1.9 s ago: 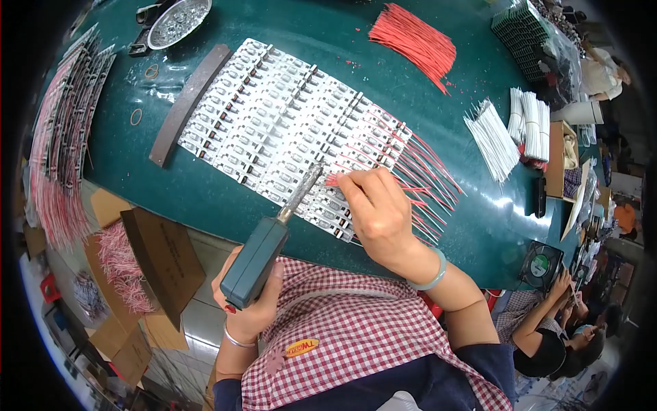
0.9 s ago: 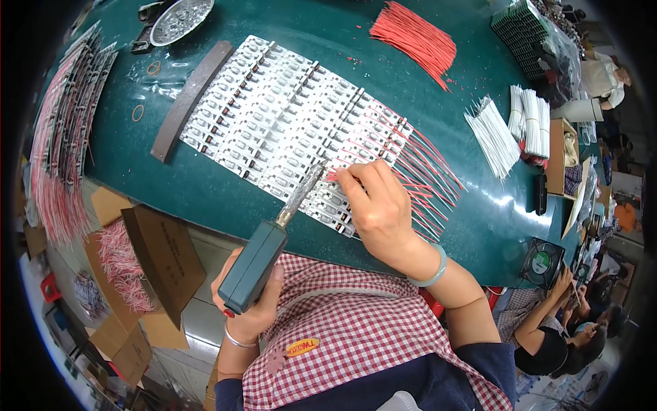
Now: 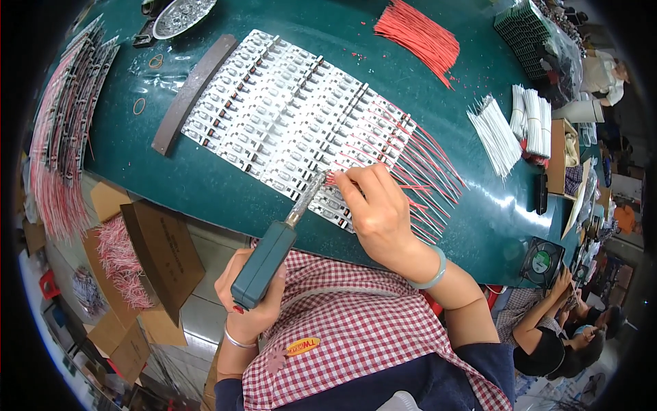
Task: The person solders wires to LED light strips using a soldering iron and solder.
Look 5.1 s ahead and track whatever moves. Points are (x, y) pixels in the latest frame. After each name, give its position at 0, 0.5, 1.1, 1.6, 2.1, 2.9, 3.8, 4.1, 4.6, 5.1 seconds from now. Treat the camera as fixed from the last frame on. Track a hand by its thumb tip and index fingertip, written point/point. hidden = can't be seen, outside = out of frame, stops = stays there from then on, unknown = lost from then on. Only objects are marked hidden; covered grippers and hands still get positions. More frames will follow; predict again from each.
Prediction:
dark green soldering gun: (276, 237) (262, 245) (271, 246) (259, 253) (260, 257) (255, 263) (263, 264) (249, 269) (255, 267) (248, 269)
small bunch of red wires: (378, 182) (377, 185) (372, 190) (372, 192) (368, 196) (367, 199) (362, 204) stops
left hand: (281, 267)/(271, 258) (271, 275)/(261, 261) (275, 275)/(267, 265) (268, 283)/(260, 273) (268, 285)/(257, 273) (266, 290)/(257, 280) (268, 288)/(259, 280) (265, 295)/(255, 284) (264, 291)/(253, 281) (260, 291)/(249, 281)
right hand: (350, 198)/(344, 174) (349, 197)/(345, 175) (346, 204)/(339, 183) (343, 204)/(340, 184) (339, 213)/(333, 191) (339, 211)/(334, 191) (335, 219)/(329, 200) stops

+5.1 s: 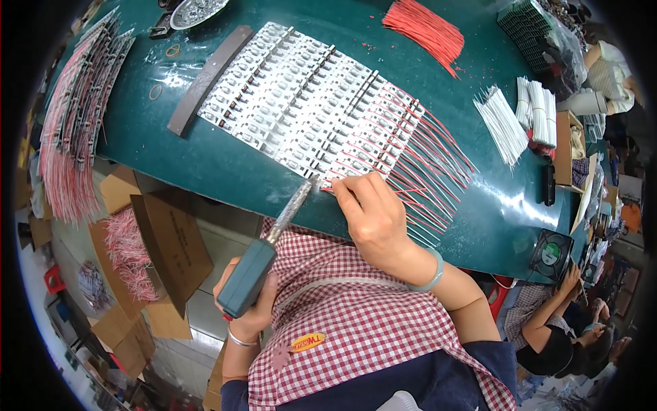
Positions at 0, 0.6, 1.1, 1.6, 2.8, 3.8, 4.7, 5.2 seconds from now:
dark green soldering gun: (259, 254) (195, 192) (198, 157) (238, 109) (207, 148) (266, 112) (292, 122) (293, 124)
small bunch of white wires: hidden hidden hidden (493, 126) (461, 95) (451, 91) (473, 102) (474, 105)
left hand: (269, 276)/(258, 265) (223, 238)/(225, 207) (225, 196)/(229, 172) (264, 155)/(263, 131) (242, 187)/(220, 143) (287, 155)/(271, 125) (311, 168)/(298, 141) (315, 166)/(307, 156)
right hand: (344, 202)/(340, 182) (398, 124)/(392, 103) (472, 106)/(477, 89) (481, 126)/(484, 115) (420, 106)/(420, 101) (422, 109)/(425, 107) (445, 114)/(445, 111) (450, 118)/(450, 115)

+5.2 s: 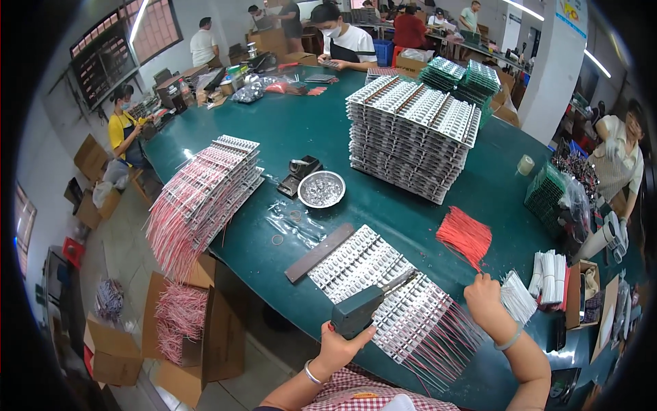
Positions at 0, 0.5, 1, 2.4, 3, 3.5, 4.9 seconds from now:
dark green soldering gun: (368, 301) (388, 291) (387, 290) (350, 297) (394, 295) (366, 304) (389, 311)
small bunch of white wires: (494, 286) (501, 278) (507, 271) (488, 292) (503, 280) (456, 303) (452, 301)
left hand: (375, 328)/(371, 321) (384, 323)/(371, 312) (388, 321)/(380, 308) (361, 322)/(354, 304) (395, 327)/(388, 313) (373, 334)/(365, 323) (384, 333)/(381, 325)
right hand: (474, 299)/(475, 296) (484, 285)/(485, 286) (491, 275)/(493, 277) (460, 302)/(462, 300) (486, 285)/(485, 286) (445, 301)/(439, 293) (433, 306)/(432, 288)

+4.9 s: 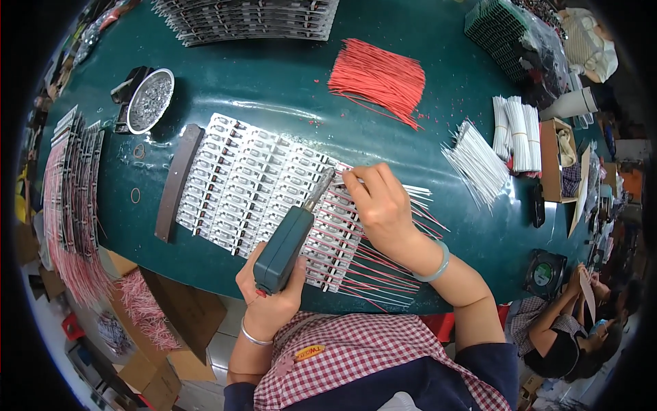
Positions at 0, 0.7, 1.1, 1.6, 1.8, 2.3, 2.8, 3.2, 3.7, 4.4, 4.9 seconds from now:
dark green soldering gun: (295, 226) (282, 237) (291, 237) (281, 245) (279, 246) (285, 250) (286, 252) (275, 259) (283, 260) (288, 258) (271, 268)
small bunch of white wires: (386, 184) (383, 193) (383, 191) (382, 192) (382, 194) (377, 198) (378, 199) (377, 204) stops
left hand: (301, 261)/(291, 252) (295, 267)/(283, 256) (297, 270)/(288, 260) (293, 274)/(284, 265) (290, 277)/(280, 264) (291, 280)/(284, 270) (292, 282)/(284, 274) (287, 289)/(275, 277) (290, 291)/(281, 278) (292, 290)/(284, 282) (284, 297)/(271, 283)
right hand: (360, 195)/(349, 172) (361, 204)/(350, 179) (357, 203)/(349, 179) (357, 203)/(346, 179) (358, 205)/(347, 180) (352, 211)/(345, 187) (352, 212)/(342, 187) (353, 216)/(342, 193) (347, 219)/(341, 197) stops

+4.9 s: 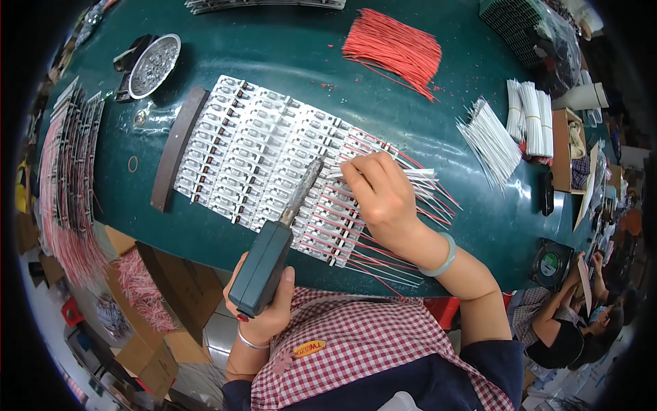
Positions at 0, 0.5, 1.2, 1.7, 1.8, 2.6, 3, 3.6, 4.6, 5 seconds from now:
dark green soldering gun: (273, 239) (284, 240) (273, 248) (280, 250) (283, 250) (273, 256) (278, 260) (272, 264) (281, 267) (266, 274)
small bunch of white wires: (385, 176) (382, 184) (381, 184) (376, 192) (376, 193) (376, 193) (373, 200) (372, 200) (369, 210) (365, 211)
left hand: (286, 272)/(273, 257) (290, 273)/(281, 261) (286, 279)/(273, 265) (288, 283)/(277, 270) (290, 282)/(280, 270) (285, 284)/(273, 272) (287, 289)/(277, 277) (284, 290)/(276, 282) (286, 293)/(278, 286) (280, 301)/(268, 288)
right hand: (356, 191)/(350, 166) (355, 198)/(348, 174) (354, 198)/(349, 175) (350, 207)/(343, 185) (350, 207)/(343, 184) (350, 208)/(344, 183) (347, 215)/(340, 192) (346, 215)/(339, 192) (345, 225)/(333, 203) (344, 226)/(335, 204)

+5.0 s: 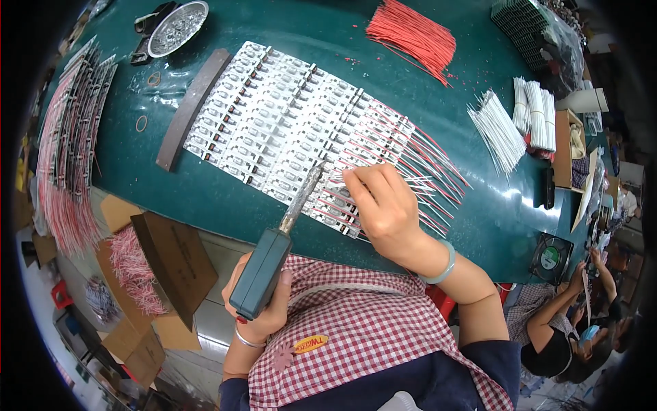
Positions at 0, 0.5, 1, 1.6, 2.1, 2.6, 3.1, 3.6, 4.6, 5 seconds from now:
dark green soldering gun: (272, 246) (283, 245) (271, 253) (278, 256) (280, 255) (270, 261) (275, 263) (278, 263) (266, 272) (270, 272)
small bunch of white wires: (382, 182) (380, 188) (379, 190) (374, 197) (375, 198) (374, 199) (371, 204) (370, 206) (368, 217) (367, 217)
left hand: (284, 275)/(273, 260) (289, 275)/(281, 262) (282, 282)/(272, 269) (284, 283)/(276, 270) (286, 282)/(278, 273) (280, 288)/(271, 276) (281, 289)/(273, 279) (282, 289)/(274, 281) (276, 297)/(268, 285) (279, 297)/(270, 286)
right hand: (358, 197)/(353, 173) (356, 203)/(345, 179) (351, 202)/(346, 178) (351, 209)/(340, 189) (354, 209)/(341, 188) (352, 210)/(341, 189) (349, 215)/(337, 196) (348, 216)/(337, 198) (350, 221)/(331, 201) (346, 221)/(331, 206)

